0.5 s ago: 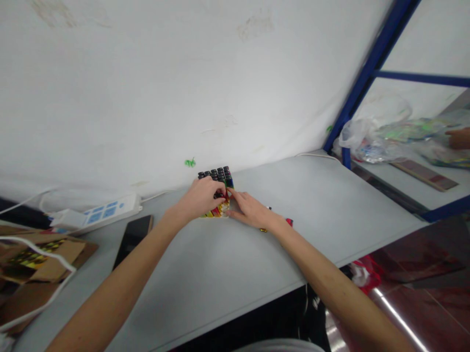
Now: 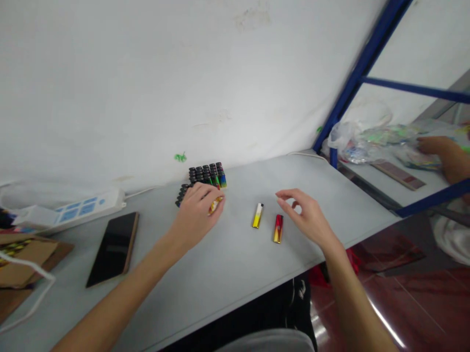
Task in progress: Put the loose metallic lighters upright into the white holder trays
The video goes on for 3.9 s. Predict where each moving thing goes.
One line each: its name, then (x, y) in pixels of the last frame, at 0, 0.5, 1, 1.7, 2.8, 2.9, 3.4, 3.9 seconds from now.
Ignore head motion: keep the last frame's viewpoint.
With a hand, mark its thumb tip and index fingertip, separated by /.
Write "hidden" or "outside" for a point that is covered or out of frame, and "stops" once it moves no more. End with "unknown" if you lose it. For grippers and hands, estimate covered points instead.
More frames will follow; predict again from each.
red and gold metallic lighter: (278, 229) (278, 225) (211, 221) (186, 221) (198, 202) (198, 204) (216, 193) (217, 201)
left hand: (225, 200)/(225, 199) (258, 214)/(250, 212) (231, 222)/(231, 221) (209, 213)/(204, 230) (205, 198)/(201, 207) (200, 189)/(205, 201) (221, 191)/(220, 187) (217, 198)/(219, 196)
right hand: (279, 201)/(276, 196) (273, 218)/(277, 215) (226, 203)/(232, 208) (220, 203)/(216, 191) (213, 218)/(215, 189) stops

